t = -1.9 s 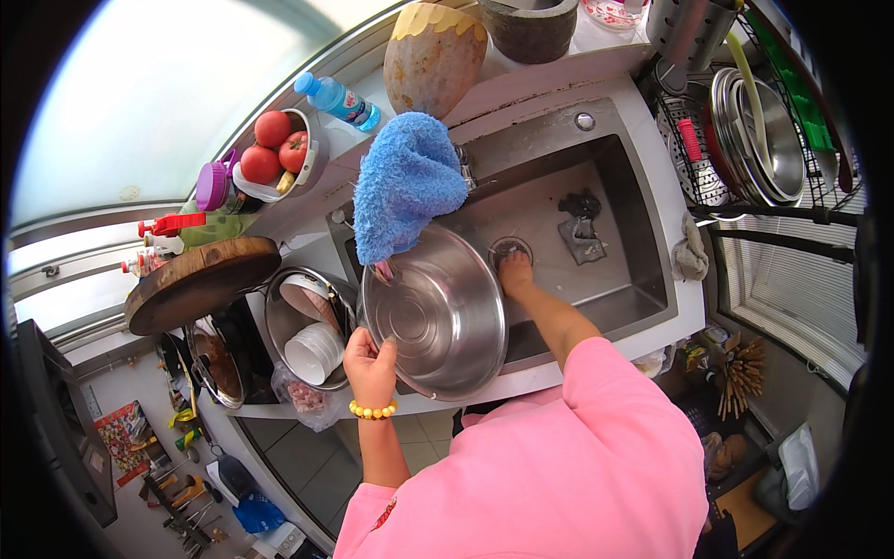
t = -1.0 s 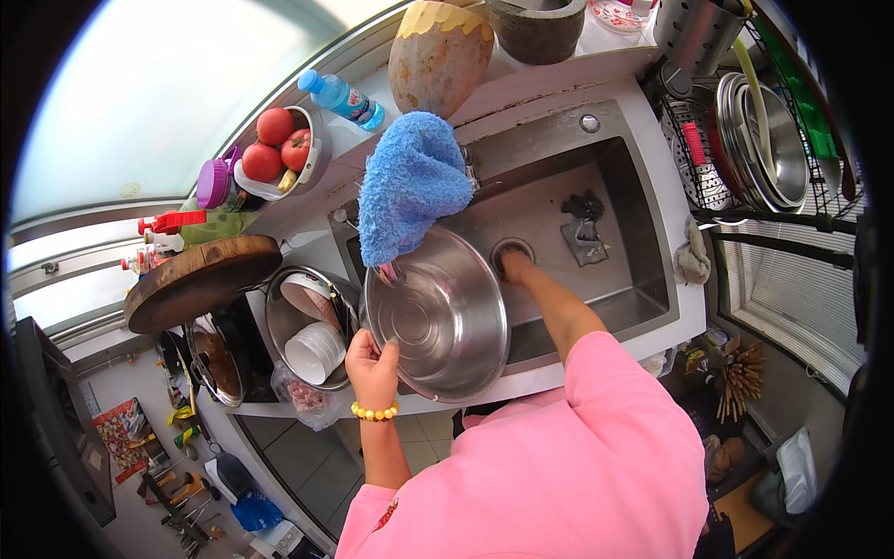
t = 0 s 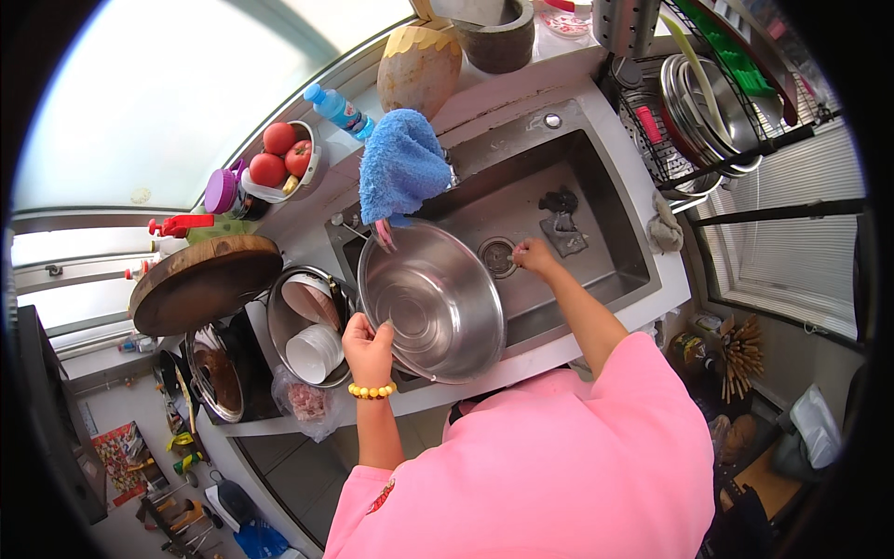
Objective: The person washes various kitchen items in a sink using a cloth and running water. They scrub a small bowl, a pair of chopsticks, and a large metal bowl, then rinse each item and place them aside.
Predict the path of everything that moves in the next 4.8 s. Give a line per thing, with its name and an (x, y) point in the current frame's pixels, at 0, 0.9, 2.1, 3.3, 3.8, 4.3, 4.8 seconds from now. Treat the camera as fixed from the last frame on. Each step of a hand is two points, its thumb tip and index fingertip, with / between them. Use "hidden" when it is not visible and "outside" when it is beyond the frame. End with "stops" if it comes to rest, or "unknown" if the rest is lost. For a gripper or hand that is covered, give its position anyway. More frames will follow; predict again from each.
large stainless steel bowl: (430, 300) (434, 315) (431, 287) (414, 294) (373, 300) (339, 313) (331, 310)
grey dishcloth: (564, 235) (564, 235) (525, 224) (571, 221) (490, 307) (469, 272) hidden
left hand: (388, 322)/(375, 337) (380, 319)/(367, 331) (376, 317)/(367, 321) (356, 314)/(347, 328) (295, 327)/(289, 333) (249, 357)/(245, 358) (244, 370)/(239, 367)
right hand: (514, 259)/(516, 255) (624, 332)/(631, 328) (528, 231)/(528, 213) (569, 237)/(575, 228) (499, 304)/(491, 291) (481, 292)/(475, 276) (422, 319)/(418, 309)

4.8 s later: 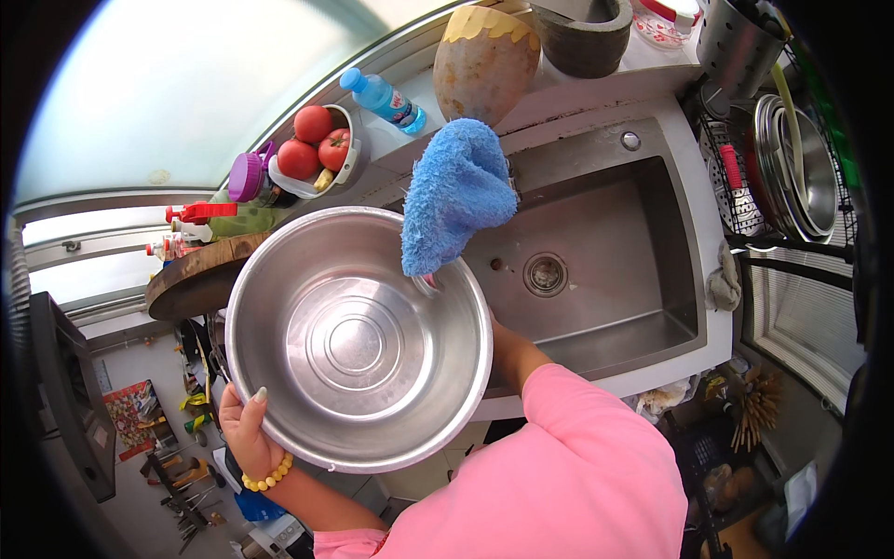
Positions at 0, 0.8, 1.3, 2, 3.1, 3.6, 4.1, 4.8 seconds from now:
large stainless steel bowl: (358, 338) (374, 333) (381, 344) (393, 346) (404, 356) (424, 384) (449, 388) (450, 390)
grey dishcloth: hidden hidden (591, 233) (547, 253) (601, 250) stops
metal drain strainer basket: (545, 274) (545, 274) (545, 274) (545, 274) (544, 272) (602, 324) (662, 398) (666, 376)
left hand: (261, 398)/(255, 394) (280, 386)/(273, 386) (293, 388)/(285, 394) (306, 388)/(297, 397) (320, 397)/(312, 404) (340, 395)/(330, 407) (359, 387)/(350, 392) (361, 388)/(351, 393)
right hand: (455, 324)/(451, 313) (501, 247)/(499, 233) (595, 249)/(594, 230) (560, 266)/(568, 247) (549, 285)/(549, 286) (608, 333)/(606, 332) (661, 397)/(661, 389) (669, 382)/(671, 377)

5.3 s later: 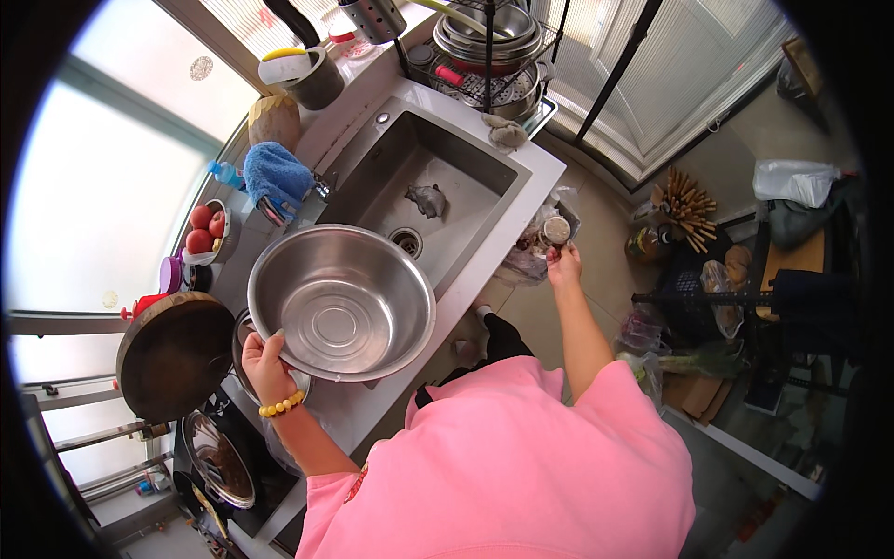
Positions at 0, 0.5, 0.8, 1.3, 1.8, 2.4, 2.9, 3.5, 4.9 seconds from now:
large stainless steel bowl: (341, 303) (331, 301) (325, 293) (323, 274) (353, 259) (380, 267) (381, 263) (358, 255) (358, 255)
grey dishcloth: (430, 203) (430, 203) (430, 203) (430, 203) (417, 201) (421, 184) (432, 170) (417, 210) (329, 273)
metal drain strainer basket: (556, 231) (528, 214) (419, 229) (407, 250) hidden hidden hidden hidden hidden
left hand: (276, 333)/(271, 340) (272, 335)/(267, 342) (274, 331)/(267, 341) (288, 319)/(281, 329) (340, 302)/(334, 311) (376, 324)/(375, 334) (382, 325)/(372, 325) (409, 211)/(404, 215) (290, 282)/(269, 267)
right hand: (558, 241)/(558, 236) (543, 220)/(539, 219) (427, 228)/(426, 228) (420, 263)/(416, 261) (426, 203)/(417, 197) (434, 174)/(427, 170) (435, 147)/(425, 156) (424, 203)/(420, 195) (329, 263)/(323, 264)

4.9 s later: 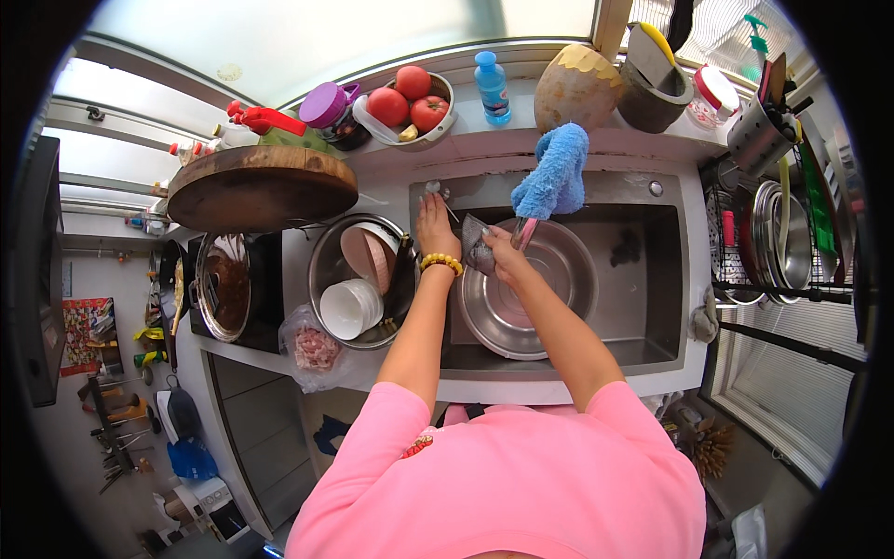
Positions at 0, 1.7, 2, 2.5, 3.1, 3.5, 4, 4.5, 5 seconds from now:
grey dishcloth: (478, 243) (511, 250) (551, 306) (550, 306) (513, 327) (531, 317) (497, 327) (489, 318) (540, 306)
left hand: (441, 225)/(436, 193) (470, 308)/(466, 311) (469, 302)/(469, 305) (472, 295)/(473, 298) (496, 323)/(476, 322) (478, 299)/(464, 295) (488, 313)/(471, 305) (487, 323)/(471, 317) (487, 318)/(478, 313)
right hand: (486, 235)/(480, 229) (517, 276)/(509, 258) (538, 324)/(539, 315) (543, 331)/(541, 321) (515, 343)/(515, 331) (525, 342)/(526, 326) (509, 342)/(506, 331) (496, 336)/(489, 327) (525, 334)/(532, 309)

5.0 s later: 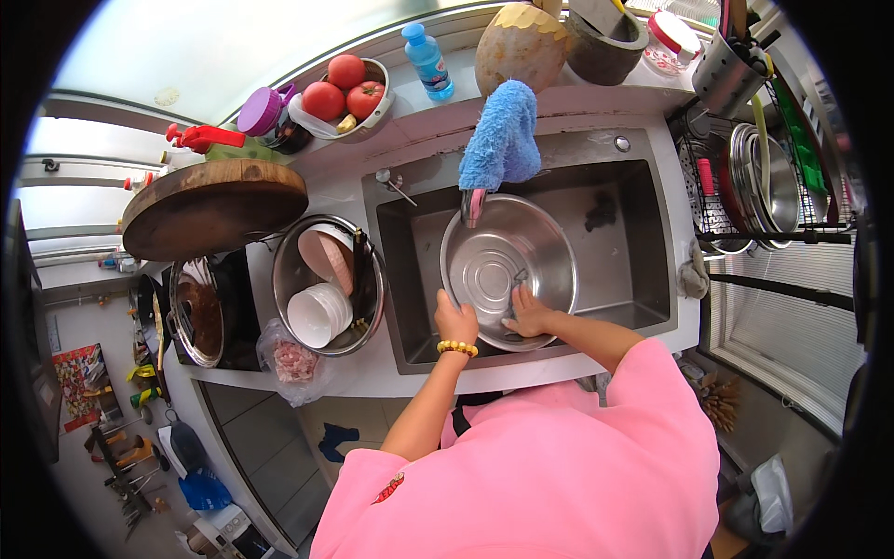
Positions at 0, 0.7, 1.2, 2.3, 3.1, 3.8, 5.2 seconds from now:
large stainless steel bowl: (508, 271) (506, 266) (509, 263) (482, 275) (498, 270) (477, 267) (490, 282)
grey dishcloth: (520, 281) (503, 248) (487, 217) (518, 226) (566, 270) (573, 257) (460, 272)
left hand: (462, 302)/(452, 298) (456, 271)/(448, 284) (477, 285)/(472, 284) (468, 278)/(468, 282) (450, 320)/(446, 325) (417, 264)/(430, 264) (442, 242)/(441, 255)
right hand: (506, 313)/(511, 286) (485, 298)/(465, 297) (479, 214)/(501, 201) (509, 229)/(515, 223) (565, 259)/(560, 257) (576, 275)/(574, 265) (474, 278)/(461, 255)

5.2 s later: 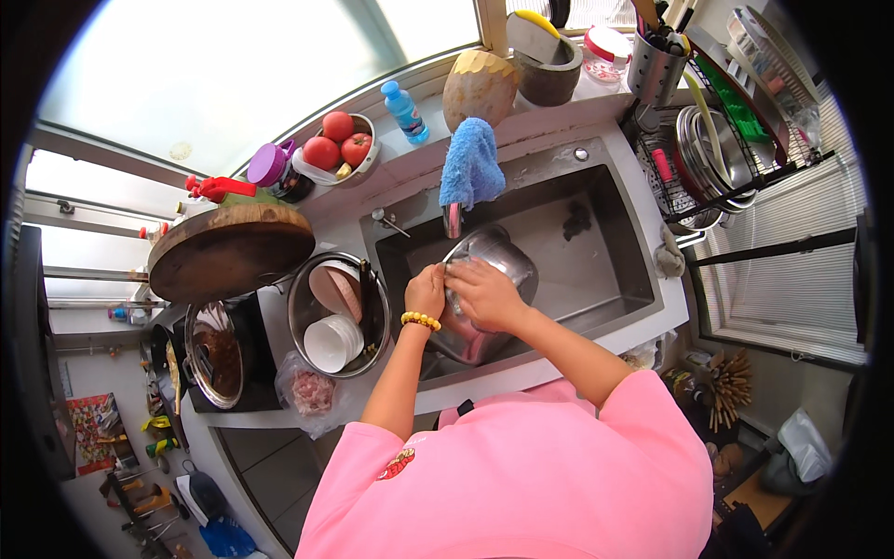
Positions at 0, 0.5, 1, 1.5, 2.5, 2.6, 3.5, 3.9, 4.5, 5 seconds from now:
grey dishcloth: (455, 286) (457, 268) (487, 254) (506, 238) (481, 242) (512, 239) (528, 286) (505, 240) (541, 217) hidden
left hand: (436, 263)/(438, 277) (432, 260)/(435, 272) (427, 307)/(430, 309) (434, 313)/(438, 319) (435, 278)/(435, 290) (434, 277)/(435, 292) (417, 288)/(431, 294) (430, 280)/(440, 293) (441, 270)/(444, 286) (451, 260)/(454, 275)
right hand: (468, 290)/(454, 272) (466, 294)/(449, 274) (493, 269)/(480, 247) (513, 241)/(500, 229) (488, 242)/(478, 234) (514, 238)/(503, 228) (528, 280)/(529, 264) (502, 255)/(501, 234) (544, 217)/(545, 210) (515, 220)/(510, 208)

